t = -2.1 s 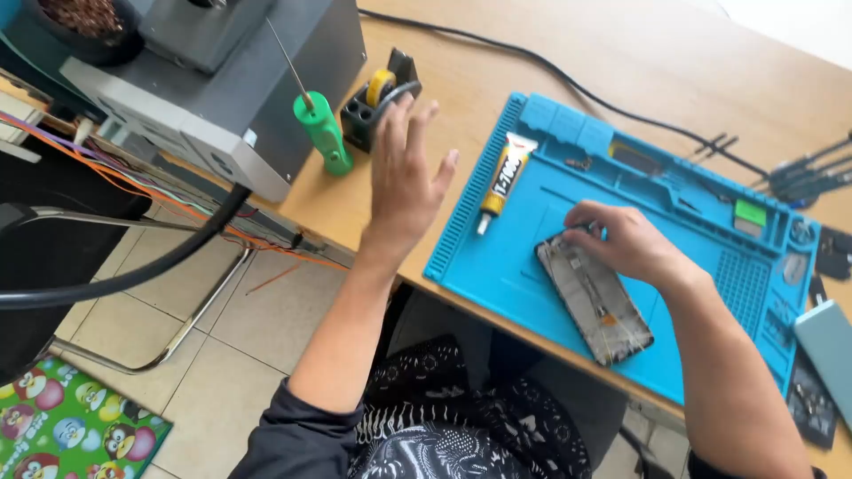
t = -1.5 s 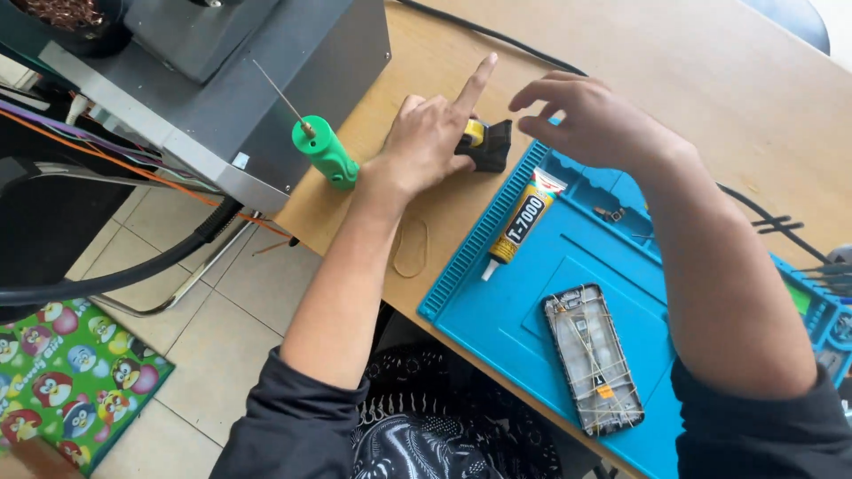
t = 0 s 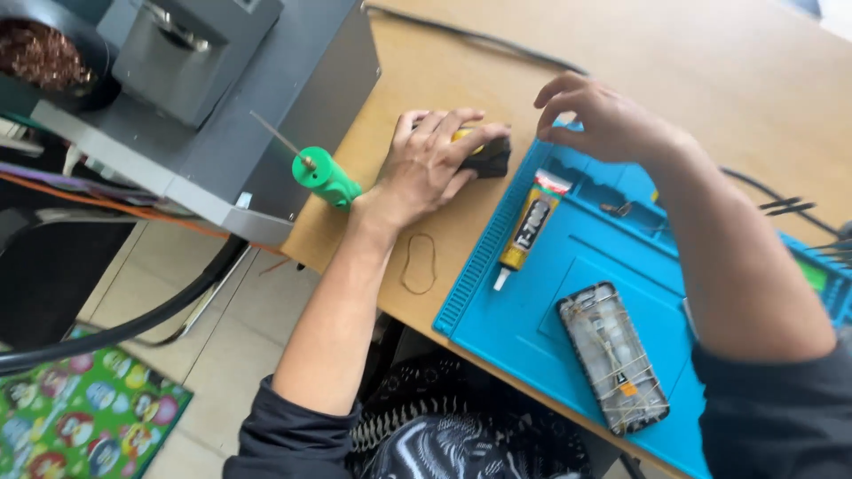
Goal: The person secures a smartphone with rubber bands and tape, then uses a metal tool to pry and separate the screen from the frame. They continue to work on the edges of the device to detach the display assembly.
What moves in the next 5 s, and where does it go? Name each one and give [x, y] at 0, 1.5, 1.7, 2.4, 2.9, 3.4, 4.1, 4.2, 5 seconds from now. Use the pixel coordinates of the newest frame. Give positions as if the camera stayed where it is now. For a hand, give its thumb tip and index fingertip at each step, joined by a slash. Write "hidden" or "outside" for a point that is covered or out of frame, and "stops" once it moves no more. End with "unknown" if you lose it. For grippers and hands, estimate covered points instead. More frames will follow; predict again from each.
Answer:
black smartphone wrapped in rubber bands: [612, 358] [641, 374] [708, 421] [639, 476] [641, 476] [639, 475] [640, 478] [642, 477] [663, 459]
black tape dispenser with yellow roll: [469, 150] [491, 202] stops
piece of clear tape: hidden [570, 365] [687, 390] [747, 466] [745, 469] [737, 461] [733, 460] [732, 459] [705, 447]
left hand: [467, 173]/[500, 129] [561, 373]/[553, 370] [674, 406]/[669, 405] [737, 473]/[720, 466] outside [728, 468]/[717, 467] [723, 465]/[711, 462] [722, 464]/[710, 461] [695, 450]/[690, 451]
right hand: [543, 135]/[541, 136] [614, 373]/[662, 307] [777, 433]/[699, 349] outside/[663, 427] outside/[667, 422] outside/[665, 425] outside/[671, 433] outside/[673, 440] [681, 451]/[673, 432]

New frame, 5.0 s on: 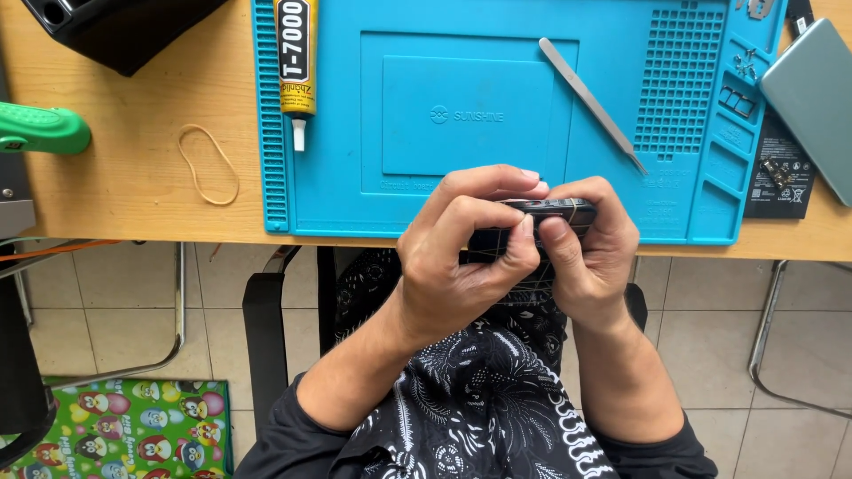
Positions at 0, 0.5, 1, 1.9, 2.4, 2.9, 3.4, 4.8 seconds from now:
black smartphone wrapped in rubber bands: [527, 242] [523, 254] [515, 262] [517, 260] [524, 245] [562, 240] [559, 214] [558, 219]
left hand: [526, 214]/[518, 218] [532, 209]/[522, 209] [523, 215]/[511, 221] [523, 198]/[514, 206] [532, 228]/[542, 168] [556, 248]/[535, 184] [549, 213]/[539, 166] [567, 206]/[560, 164]
right hand: [551, 222]/[549, 205] [536, 226]/[538, 204] [514, 237]/[522, 211] [517, 227]/[528, 201] [535, 233]/[538, 211] [591, 246]/[597, 220] [584, 219]/[590, 198] [562, 213]/[594, 205]

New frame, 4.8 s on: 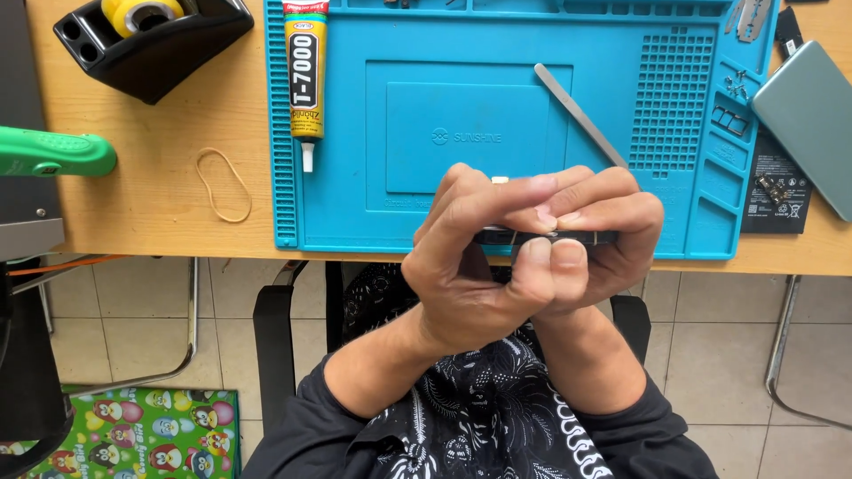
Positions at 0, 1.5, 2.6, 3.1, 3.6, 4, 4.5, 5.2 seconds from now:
black smartphone wrapped in rubber bands: [543, 239] [544, 237] [524, 341] [517, 375] [519, 376] [544, 372] [534, 362] [521, 321]
left hand: [551, 228]/[541, 190] [534, 266]/[493, 185] [508, 334]/[508, 302] [520, 378]/[517, 355] [529, 379]/[511, 353] [536, 425]/[515, 369] [522, 388]/[544, 400] [497, 378]/[532, 325]
right hand: [547, 234]/[578, 226] [557, 238]/[588, 211] [524, 369]/[498, 267] [517, 375]/[493, 298] [524, 391]/[507, 302] [570, 309]/[522, 324] [502, 361]/[541, 297] [493, 333]/[521, 264]

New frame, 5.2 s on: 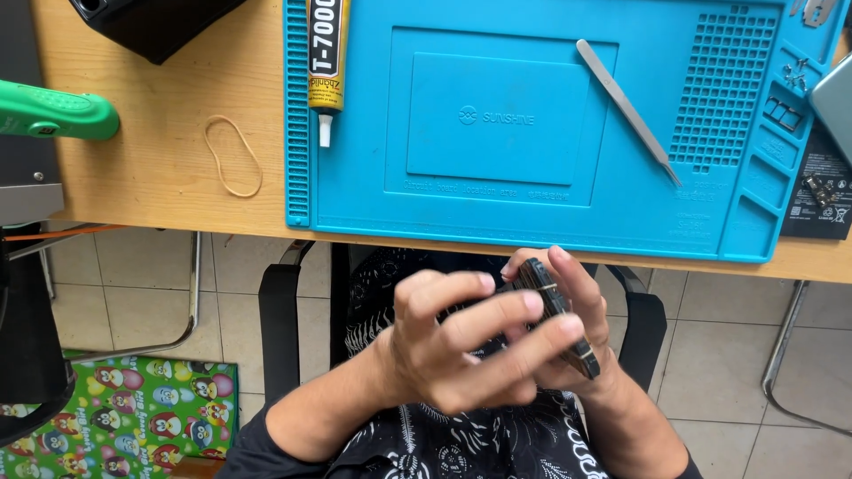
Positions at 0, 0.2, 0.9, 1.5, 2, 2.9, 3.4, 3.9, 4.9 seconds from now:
black smartphone wrapped in rubber bands: [554, 319] [553, 304] [571, 302] [563, 325] [553, 326] [583, 329] [598, 303] [607, 332] [568, 330]
left hand: [532, 382]/[571, 326] [520, 313]/[550, 263] [580, 332]/[590, 224] [568, 345]/[584, 243] [538, 336]/[557, 239] [510, 324]/[522, 225] outside outside [569, 234]/[547, 251]
right hand: [517, 329]/[554, 258] [518, 320]/[558, 237] [673, 291]/[592, 198] [644, 273]/[564, 198] [625, 243]/[549, 187] [703, 302]/[591, 212] [729, 297]/[656, 192] [734, 338]/[650, 226] [665, 334]/[589, 242]

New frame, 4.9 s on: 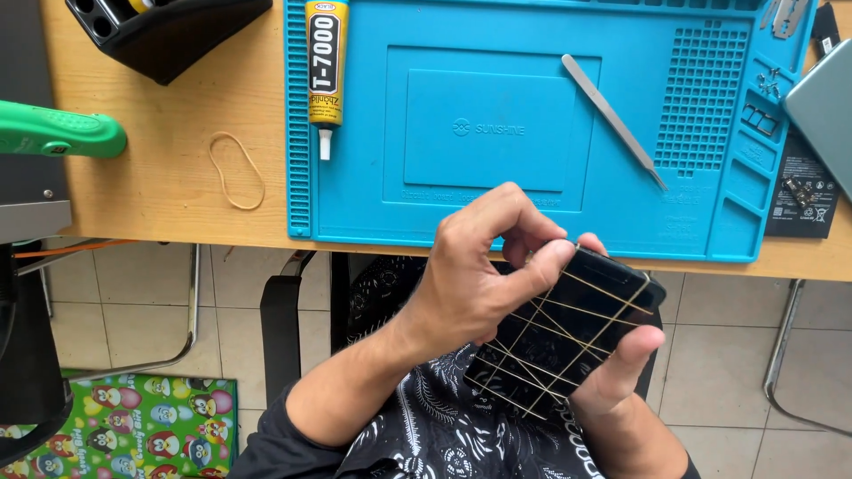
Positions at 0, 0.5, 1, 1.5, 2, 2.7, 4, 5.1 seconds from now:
black smartphone wrapped in rubber bands: [564, 333] [556, 336] [583, 304] [623, 286] [618, 289] [619, 286] [660, 375] [659, 327]
left hand: [562, 241]/[541, 257] [515, 191]/[505, 240] [469, 220]/[475, 208] [602, 342]/[585, 326] [589, 340]/[589, 339] [588, 341]/[589, 335] [594, 358]/[588, 334] [540, 318]/[536, 299]
right hand: [655, 333]/[581, 248] [646, 291]/[553, 233] [691, 293]/[644, 211] [690, 347]/[711, 249] [686, 358]/[712, 254] [687, 356]/[713, 250] [711, 411]/[735, 360] [595, 355]/[555, 293]

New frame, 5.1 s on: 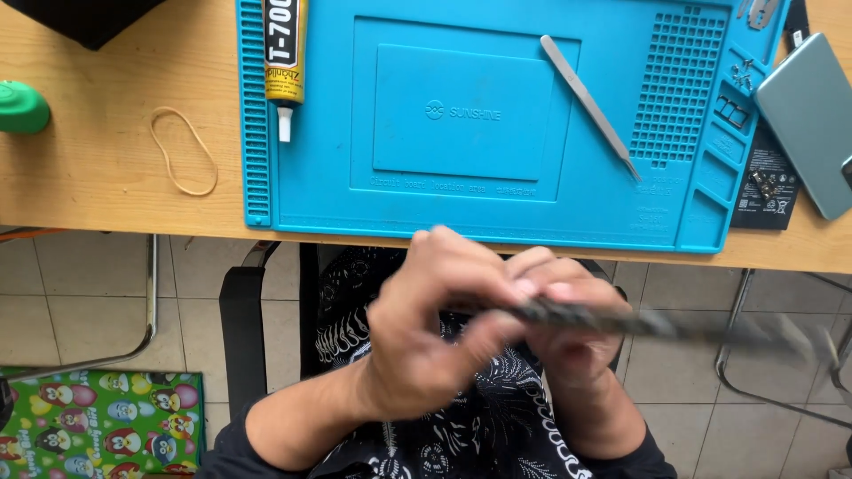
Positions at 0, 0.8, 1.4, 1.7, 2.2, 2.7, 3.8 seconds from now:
black smartphone wrapped in rubber bands: [639, 323] [505, 307] [490, 189] [486, 181] stops
black tape dispenser with yellow roll: [85, 16] [85, 16] [85, 16] outside outside outside outside
left hand: [518, 316]/[514, 296] [489, 309]/[480, 290] [216, 65]/outside [136, 7]/outside [144, 8]/outside [141, 10]/outside [323, 26]/[296, 30]
right hand: [574, 352]/[533, 287] [511, 327]/[507, 302] [507, 171]/[512, 169] [462, 108]/[451, 73] outside outside [341, 35]/[348, 27]

